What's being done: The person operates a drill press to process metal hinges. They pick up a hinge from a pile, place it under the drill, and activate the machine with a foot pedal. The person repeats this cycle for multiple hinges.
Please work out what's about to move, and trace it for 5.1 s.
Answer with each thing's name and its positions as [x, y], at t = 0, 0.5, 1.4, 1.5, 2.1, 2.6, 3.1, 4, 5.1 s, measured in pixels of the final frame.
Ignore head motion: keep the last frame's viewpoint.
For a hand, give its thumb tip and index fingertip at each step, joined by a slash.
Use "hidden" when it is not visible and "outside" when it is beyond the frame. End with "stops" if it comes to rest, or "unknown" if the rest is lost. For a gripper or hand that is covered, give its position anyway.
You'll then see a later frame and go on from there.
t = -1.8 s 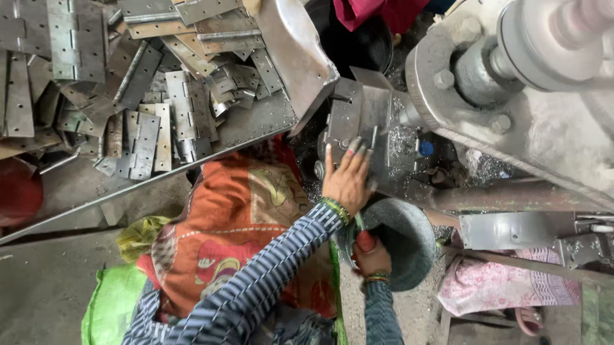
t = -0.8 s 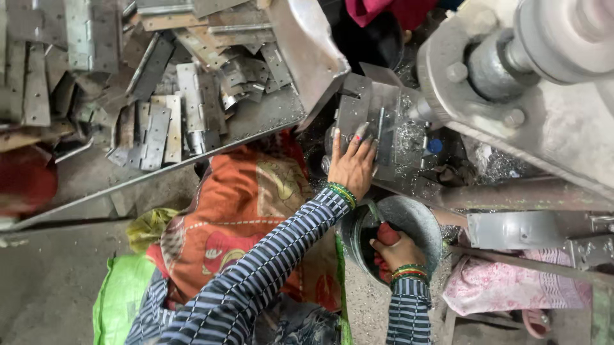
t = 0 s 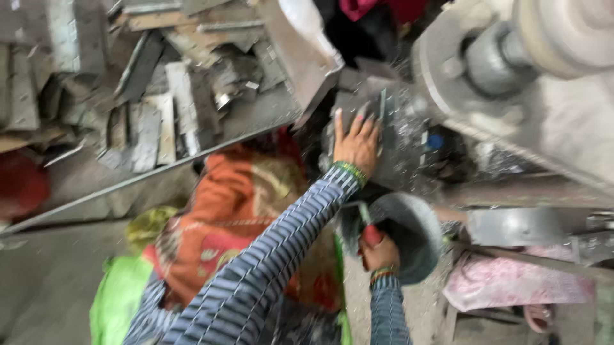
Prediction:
steel hinge: [380, 117] [380, 116] [379, 100] [378, 107] [387, 150] [376, 150] [372, 141] [374, 133] [374, 126]
left hand: [377, 148]/[376, 123] [373, 140]/[376, 120] [367, 125]/[377, 97] [379, 135]/[377, 106] [385, 168]/[399, 150] [384, 192]/[378, 153] [371, 171]/[371, 141] [373, 165]/[369, 139] [369, 154]/[372, 130]

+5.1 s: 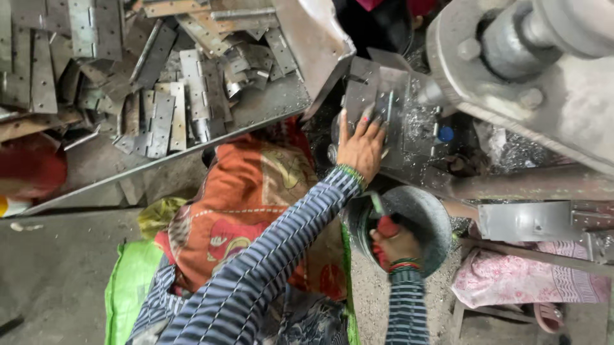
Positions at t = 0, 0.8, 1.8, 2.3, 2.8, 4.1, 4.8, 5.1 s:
steel hinge: [386, 117] [388, 92] hidden hidden hidden hidden hidden hidden
steel hinge: [154, 124] [154, 124] [154, 124] [147, 110] [235, 103] [384, 136] [387, 122] [388, 119]
left hand: [380, 145]/[383, 121] [379, 108]/[386, 91] [270, 141]/[279, 116] [180, 121]/[168, 106] [242, 126]/[232, 112] [385, 171]/[382, 140] [382, 151]/[385, 126] [387, 152]/[384, 124]
right hand: [373, 231]/[390, 230] [367, 231]/[376, 231] [366, 225]/[377, 232] [366, 225]/[374, 230] [368, 227]/[382, 228] [378, 235]/[385, 244] [377, 235]/[386, 240] [366, 229]/[383, 229]

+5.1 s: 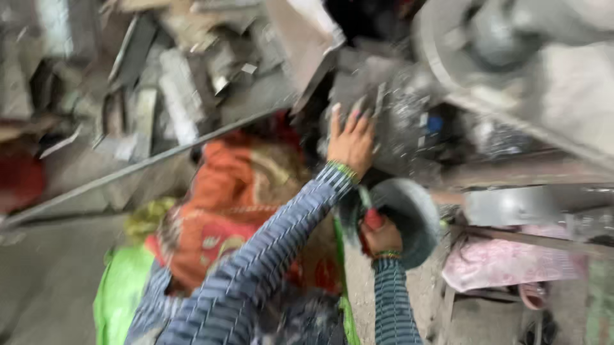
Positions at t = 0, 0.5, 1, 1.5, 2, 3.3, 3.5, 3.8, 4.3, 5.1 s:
steel hinge: [376, 110] [374, 109] [378, 98] [375, 96] [377, 91] [386, 142] [369, 120] [368, 130] [373, 126] [374, 109]
left hand: [376, 143]/[372, 115] [372, 145]/[369, 121] [376, 129]/[375, 106] [371, 125]/[373, 103] [369, 118]/[374, 98] [380, 147]/[389, 133] [382, 144]/[381, 127] [377, 157]/[371, 129] [371, 159]/[370, 128] [370, 145]/[370, 122]
right hand: [359, 220]/[375, 219] [357, 218]/[373, 215] [363, 221]/[380, 222] [370, 227]/[379, 231] [369, 225]/[387, 225] [367, 220]/[385, 217] [368, 219]/[381, 219] [366, 221]/[376, 221] [357, 221]/[369, 219] [372, 223]/[378, 227]

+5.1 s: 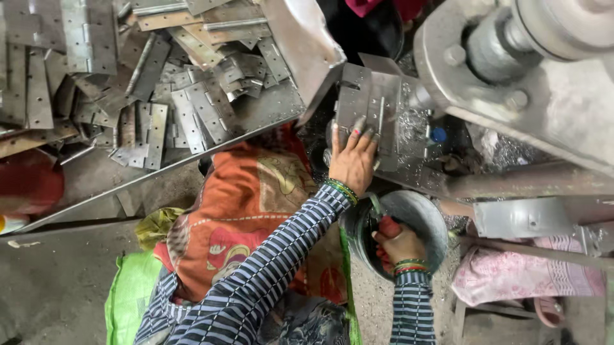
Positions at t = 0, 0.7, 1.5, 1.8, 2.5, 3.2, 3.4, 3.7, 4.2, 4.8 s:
steel hinge: [378, 123] [381, 113] [382, 94] [379, 87] [378, 97] [372, 109] [358, 106] hidden hidden hidden
steel hinge: [213, 111] [213, 111] [213, 111] [213, 111] [213, 111] [213, 111] [213, 111] [213, 111] [210, 96] [287, 124]
left hand: [374, 158]/[375, 135] [380, 148]/[379, 124] [370, 120]/[374, 108] [371, 143]/[375, 122] [369, 140]/[370, 120] [380, 132]/[387, 104] [366, 146]/[370, 126] [258, 156]/[263, 136] [212, 97]/[199, 63] [279, 130]/[291, 111]
right hand: [377, 235]/[383, 240] [374, 236]/[384, 237] [360, 235]/[375, 234] [369, 233]/[377, 236] [374, 235]/[390, 234] [369, 237]/[384, 236] [369, 233]/[384, 233] stops

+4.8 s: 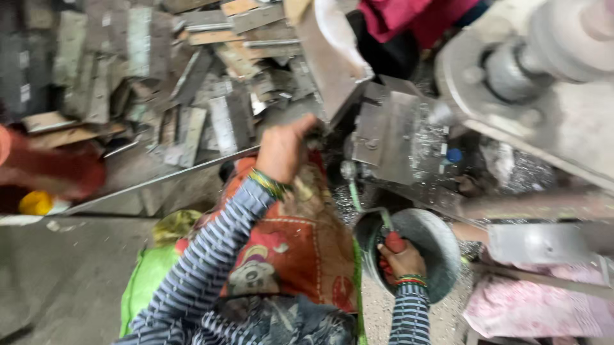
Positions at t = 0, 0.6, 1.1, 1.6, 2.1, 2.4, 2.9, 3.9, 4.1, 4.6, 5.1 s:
steel hinge: [312, 137] [390, 161] [396, 156] [395, 156] [396, 142] [396, 139] [397, 139] [400, 114] [399, 114] [393, 178] [397, 161]
left hand: [303, 142]/[316, 125] [392, 190]/[392, 163] [396, 185]/[394, 158] [394, 185]/[394, 163] [395, 172]/[393, 149] [393, 171]/[393, 151] [394, 171]/[394, 149] [391, 131]/[399, 117] [392, 133]/[402, 112] [378, 188]/[392, 180] [400, 195]/[407, 174]

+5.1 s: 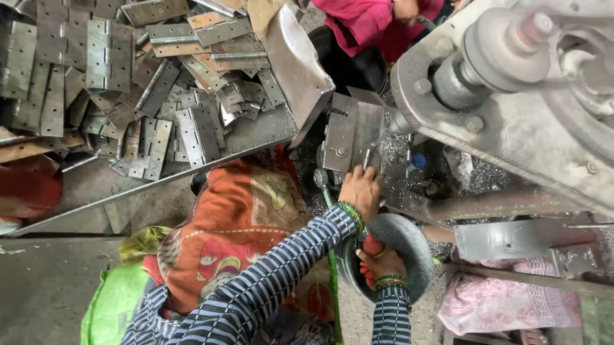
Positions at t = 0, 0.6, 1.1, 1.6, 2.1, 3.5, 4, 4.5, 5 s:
steel hinge: [366, 168] [364, 161] [364, 164] [363, 163] [363, 162] [365, 140] [367, 133] [368, 126] [368, 125]
left hand: [370, 200]/[375, 179] [363, 191]/[362, 162] [368, 196]/[362, 164] [365, 200]/[360, 171] [365, 193]/[362, 166] [367, 173]/[366, 153] [358, 155]/[363, 143] [357, 162]/[363, 147] [359, 160]/[362, 146]

